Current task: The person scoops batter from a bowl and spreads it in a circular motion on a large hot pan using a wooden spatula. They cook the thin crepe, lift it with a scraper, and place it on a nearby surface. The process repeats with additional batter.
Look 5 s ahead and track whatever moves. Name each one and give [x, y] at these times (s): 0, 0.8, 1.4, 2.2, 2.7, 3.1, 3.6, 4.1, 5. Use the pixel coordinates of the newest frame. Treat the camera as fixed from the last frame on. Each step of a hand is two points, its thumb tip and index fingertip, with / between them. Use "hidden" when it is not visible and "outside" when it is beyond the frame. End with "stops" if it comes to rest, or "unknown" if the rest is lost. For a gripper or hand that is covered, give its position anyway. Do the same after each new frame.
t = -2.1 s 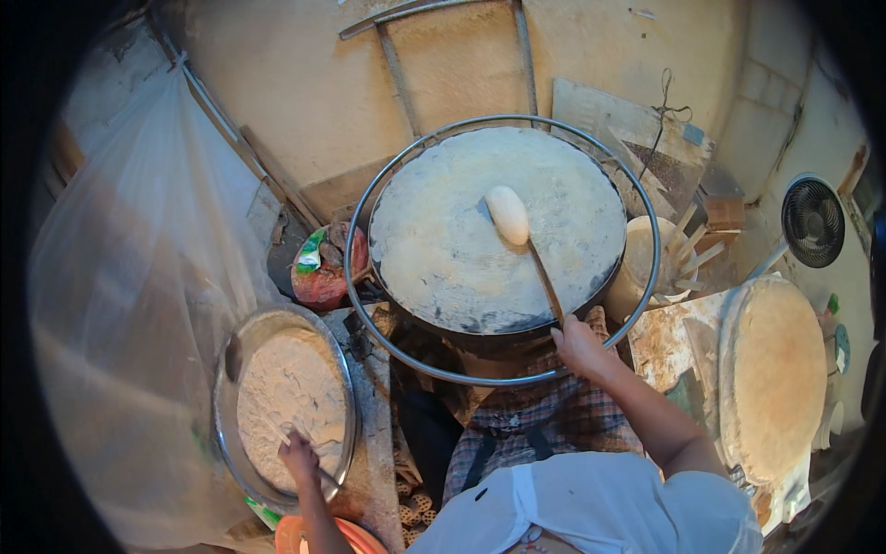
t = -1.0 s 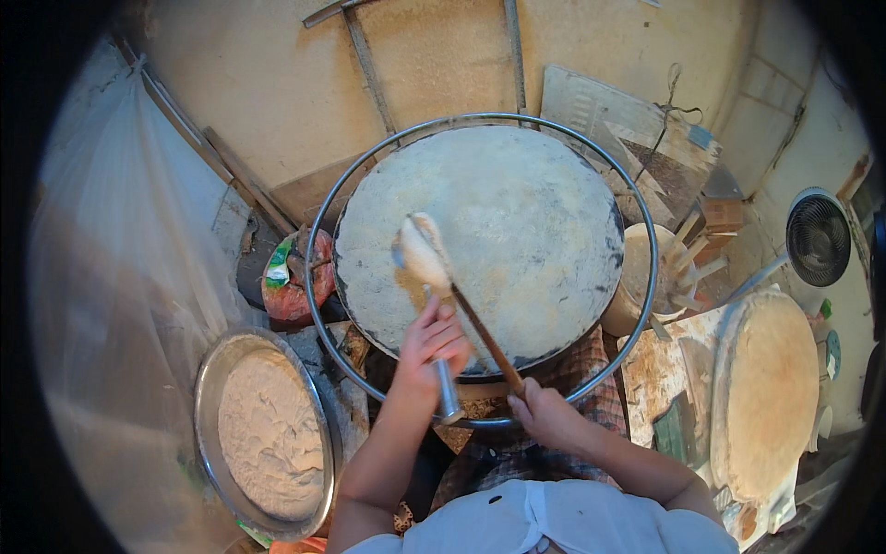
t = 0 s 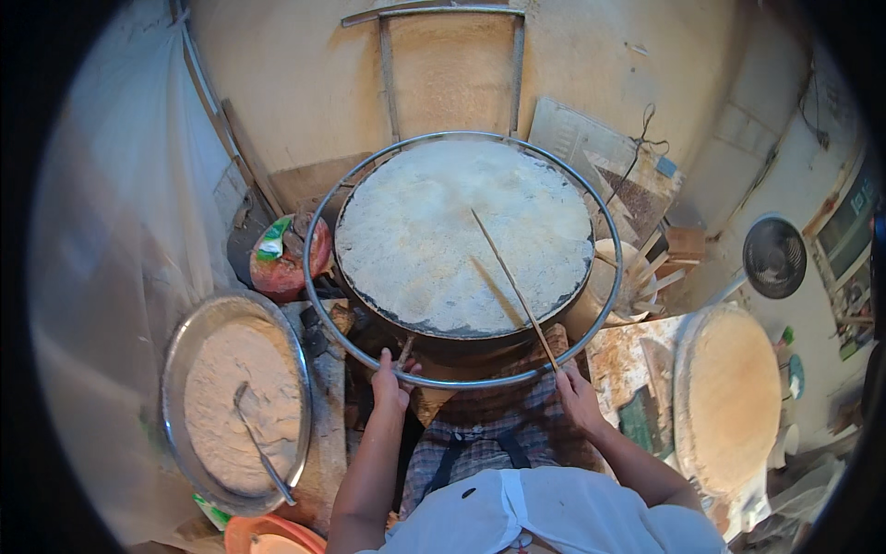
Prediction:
dark wooden spreading spatula: [515, 288] [553, 237] [564, 221] [647, 316] [641, 323] hidden hidden hidden hidden
long light wooden spatula: hidden hidden hidden [656, 350] [652, 354] [649, 357] [559, 309] [582, 316] [567, 345]
left hand: [381, 350]/[397, 359] [350, 327]/[359, 336] [307, 285]/[323, 306] [423, 380]/[443, 404] [481, 413]/[480, 427] [526, 407]/[522, 416] [570, 303]/[570, 278] [578, 294]/[569, 272] [565, 341]/[558, 314]
right hand: [557, 377]/[562, 379] [591, 300]/[602, 297] [605, 282]/[611, 284] [674, 342]/[683, 351] [652, 351]/[653, 354] [646, 442]/[651, 438] [598, 423]/[603, 415] [616, 417]/[613, 424] [610, 444]/[615, 457]

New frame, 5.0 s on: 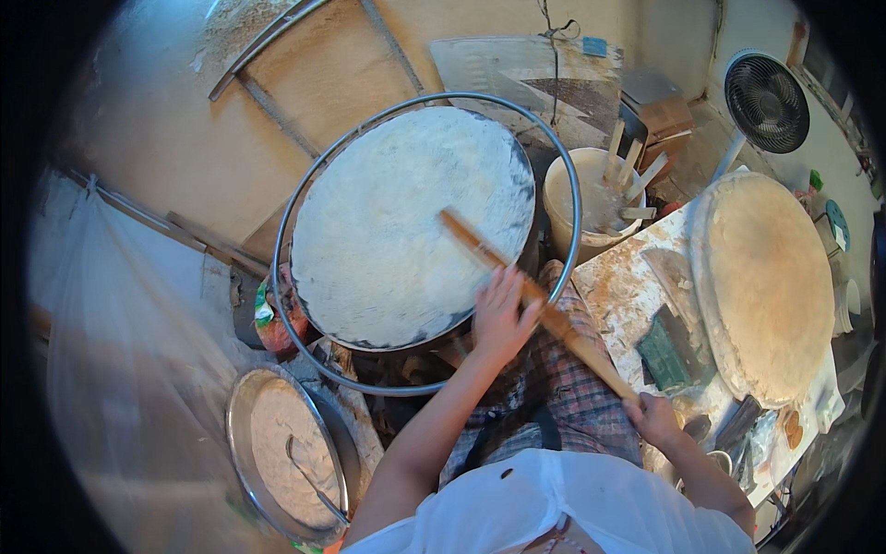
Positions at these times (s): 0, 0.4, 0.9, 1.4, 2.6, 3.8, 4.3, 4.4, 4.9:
long light wooden spatula: [540, 305] [465, 316] [547, 283] [450, 286] [399, 351] [632, 236] stops
left hand: [530, 304]/[513, 277] [448, 304]/[427, 286] [546, 276]/[523, 246] [424, 265]/[407, 256] [334, 396]/[339, 385] [540, 394]/[546, 398] [544, 402]/[549, 409] [559, 398]/[564, 408] [577, 404]/[587, 416]
right hand: [623, 400]/[638, 408] [569, 380]/[585, 389] [619, 389]/[630, 401] [542, 340]/[566, 348] [505, 410]/[528, 415] [710, 448]/[711, 448] [705, 467]/[708, 467] [707, 458]/[708, 460] [584, 419]/[587, 415]

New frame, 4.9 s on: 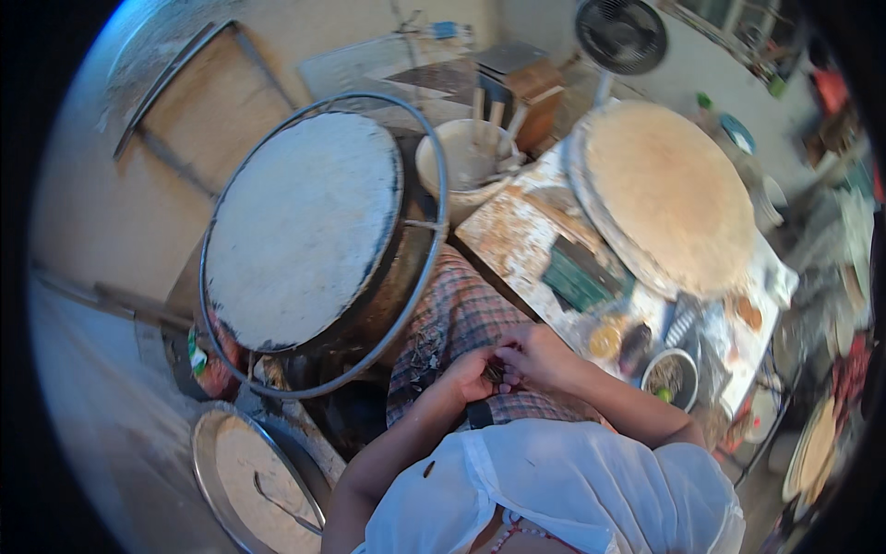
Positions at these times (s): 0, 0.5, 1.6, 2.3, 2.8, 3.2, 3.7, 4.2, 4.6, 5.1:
green scraper: [579, 276] [567, 271] [418, 156] [385, 193] [368, 210] [372, 200] [326, 289] [311, 272] [299, 331] [293, 226]
large round pan with ring handle: [307, 235] [307, 235] [312, 241] [302, 236] [293, 239] [285, 247] [280, 243] [276, 255] [267, 255] [273, 238]
large thin crepe: [302, 230] [302, 230] [302, 230] [302, 230] [302, 230] [302, 230] [287, 230] [284, 236] [289, 239] [277, 216]
left hand: [496, 345]/[510, 353] [364, 359]/[645, 461] [265, 391]/[288, 390] [318, 394]/[335, 391] [316, 401]/[330, 394] [327, 385]/[353, 387] [438, 342]/[454, 351] [269, 382]/[287, 387] [284, 369]/[263, 375] [236, 263]/[231, 264]
right hand: [503, 352]/[505, 349] [573, 310]/[589, 274] [433, 167]/[443, 148] [400, 209]/[413, 160] [386, 221]/[386, 171] [389, 206]/[383, 159] [346, 278]/[353, 227] [328, 271]/[338, 220] [323, 298]/[332, 274] [323, 238]/[337, 196]

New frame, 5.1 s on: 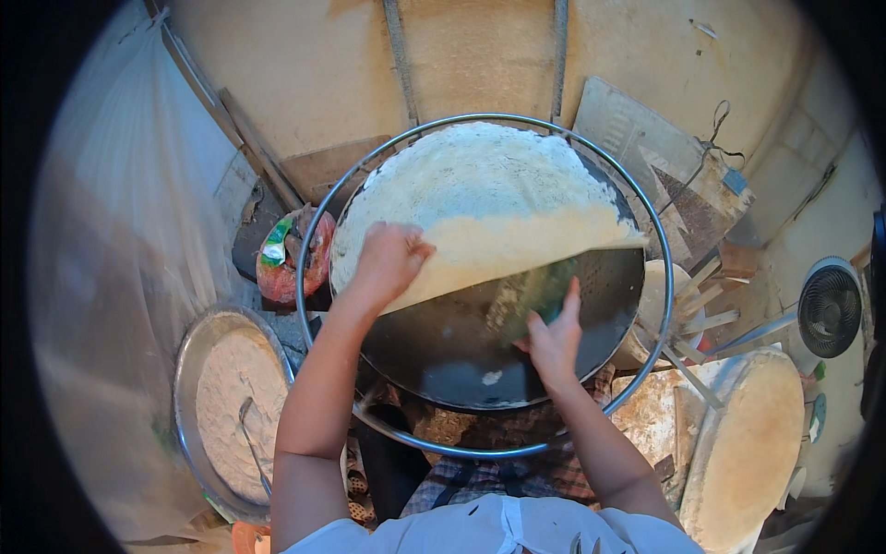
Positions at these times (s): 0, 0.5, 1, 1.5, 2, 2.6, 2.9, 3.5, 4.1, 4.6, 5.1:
green scraper: [534, 298] [472, 374] [495, 374] [485, 196] [709, 451] [661, 461] [645, 464] stops
large thin crepe: [485, 215] [472, 245] [500, 223] [563, 134] [502, 229] [482, 288] [436, 295] [722, 364] [762, 463] [754, 464] [736, 448]
left hand: [424, 251]/[417, 246] [453, 345]/[468, 269] [423, 303]/[427, 300] [563, 83]/[557, 86] [478, 339]/[484, 334] [453, 411]/[460, 406] [353, 400]/[339, 381] [533, 423]/[560, 398] [737, 410]/[734, 394] [669, 449]/[655, 447] [647, 452]/[636, 453]
right hand: [535, 315]/[577, 283] [506, 347]/[508, 329] [534, 393]/[523, 376] [518, 223]/[517, 213] [704, 453]/[713, 439] [522, 432]/[528, 401] [431, 295]/[445, 293] unknown

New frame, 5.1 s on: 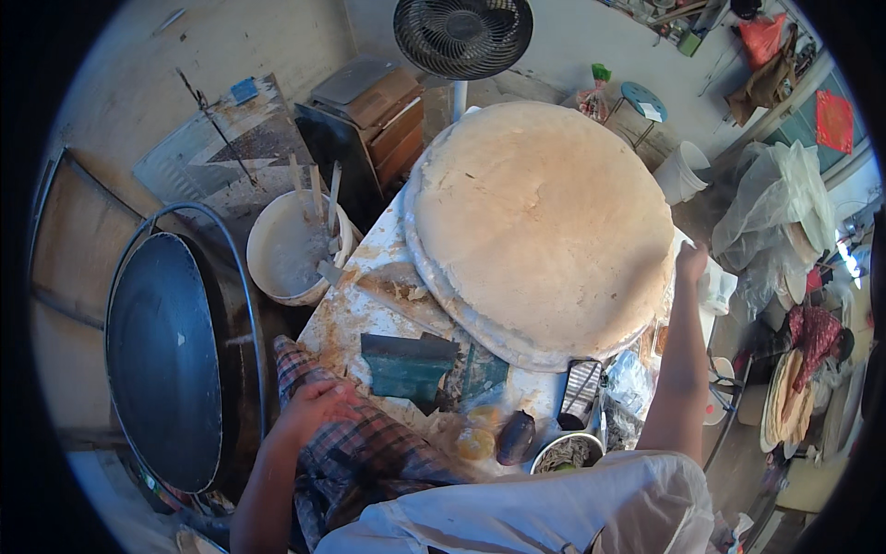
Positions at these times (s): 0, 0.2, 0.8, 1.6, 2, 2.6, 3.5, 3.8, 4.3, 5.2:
metal ladle: hidden hidden hidden outside outside outside outside outside [160, 500] outside
dark wooden spreading spatula: hidden hidden hidden [368, 256] [325, 281] [333, 382] [287, 269] [292, 282] [203, 380] [192, 391]
large lump of dough: hidden hidden hidden hidden hidden hidden outside hidden [144, 446] [177, 386]
left hand: [343, 385]/[353, 386] [321, 416]/[332, 414] [282, 470]/[297, 475] outside outside outside outside outside [174, 507]/[180, 517] [227, 536]/[236, 529]
right hand: [686, 242]/[694, 239] [588, 211]/[588, 203] [454, 200]/[451, 194] [384, 232]/[388, 232] [302, 252]/[300, 260] [307, 326]/[304, 343] [302, 295]/[326, 303] [312, 315]/[330, 321] [271, 441]/[289, 451] [238, 410]/[269, 436]

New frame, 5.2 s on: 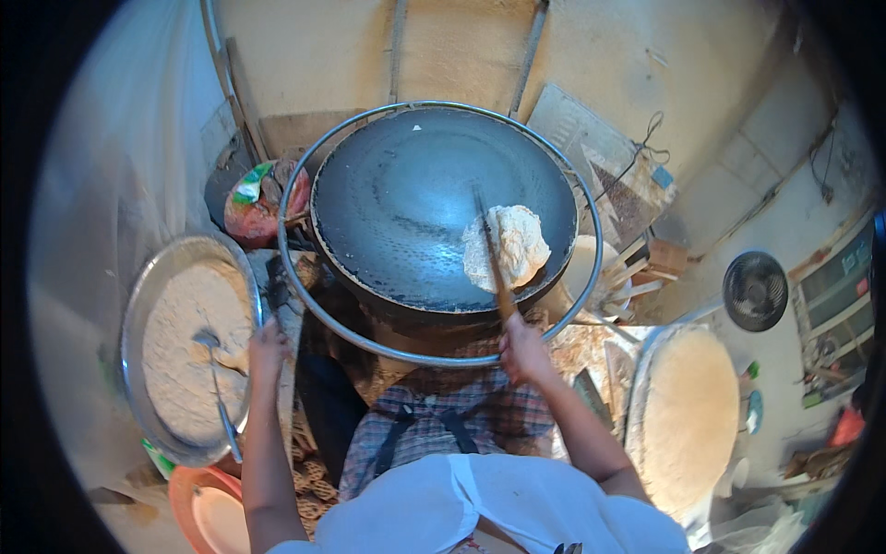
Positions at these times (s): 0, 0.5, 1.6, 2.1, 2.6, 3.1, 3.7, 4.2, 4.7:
dark wooden spreading spatula: [493, 256] [533, 251] [517, 230] [496, 266] [516, 233] [461, 268] [504, 228] [489, 269] [520, 225]
large lump of dough: [514, 247] [535, 234] [536, 237] [533, 251] [542, 248] [529, 252] [531, 246] [529, 251] [543, 240]
left hand: [269, 321]/[281, 328] [332, 306]/[343, 317] [282, 273]/[293, 286] [305, 292]/[318, 299] [301, 302]/[318, 309] [274, 300]/[290, 307] [295, 283]/[301, 290] [321, 296]/[319, 301] [303, 304]/[316, 314]
right hand: [516, 314]/[504, 350] [562, 324]/[564, 338] [539, 307]/[539, 302] [530, 331]/[536, 322] [540, 308]/[542, 309] [520, 332]/[516, 328] [532, 297]/[533, 297] [527, 331]/[527, 337] [543, 304]/[546, 304]

